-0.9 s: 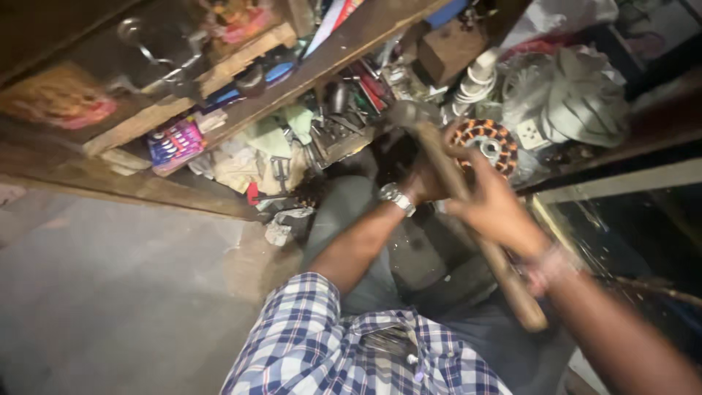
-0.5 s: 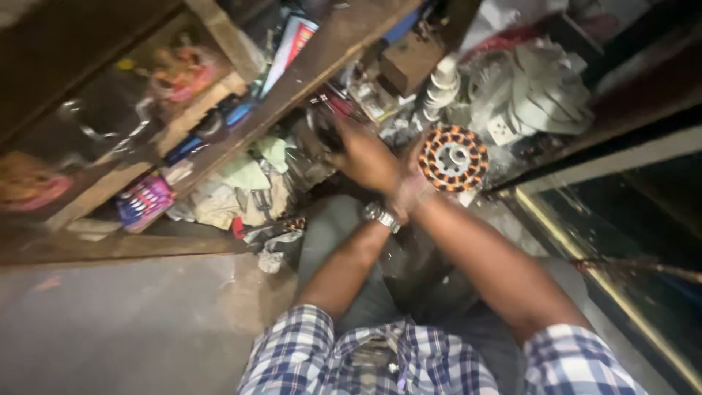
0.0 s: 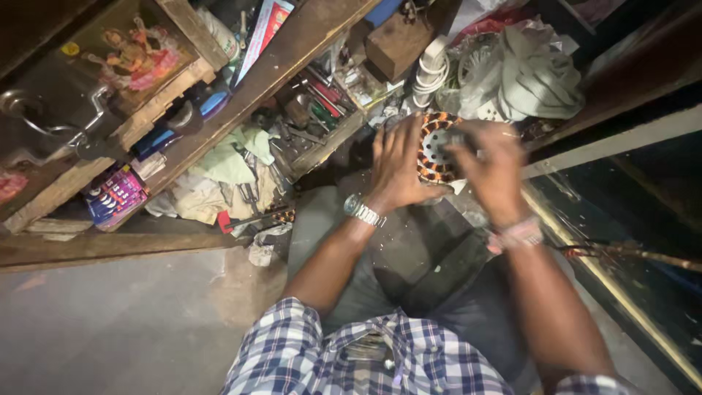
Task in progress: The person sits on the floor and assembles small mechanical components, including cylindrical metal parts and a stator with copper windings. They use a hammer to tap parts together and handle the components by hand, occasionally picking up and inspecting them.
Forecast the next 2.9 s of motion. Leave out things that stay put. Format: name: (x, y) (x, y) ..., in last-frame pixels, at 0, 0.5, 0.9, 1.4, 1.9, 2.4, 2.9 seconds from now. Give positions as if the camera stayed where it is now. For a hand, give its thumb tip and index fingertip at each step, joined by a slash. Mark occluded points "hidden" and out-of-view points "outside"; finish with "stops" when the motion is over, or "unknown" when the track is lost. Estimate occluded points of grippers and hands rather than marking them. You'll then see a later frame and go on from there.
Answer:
stator with copper windings: (443, 148) (431, 138) (354, 118) (348, 143) (385, 185) (383, 181) (384, 151)
dark hollow metal cylinder: hidden (455, 183) (424, 151) (445, 140) (404, 123) (363, 105) (322, 88)
left hand: (449, 191)/(416, 109) (443, 176)/(397, 99) (312, 130)/(370, 111) (309, 161)/(360, 143) (353, 179)/(391, 175) (358, 169)/(389, 168) (352, 166)/(385, 151)
right hand: (446, 147)/(457, 123) (436, 188)/(453, 163) (406, 168)/(431, 143) (423, 144)/(452, 126) (319, 118)/(334, 85) (311, 91)/(288, 68) (425, 179)/(426, 163)

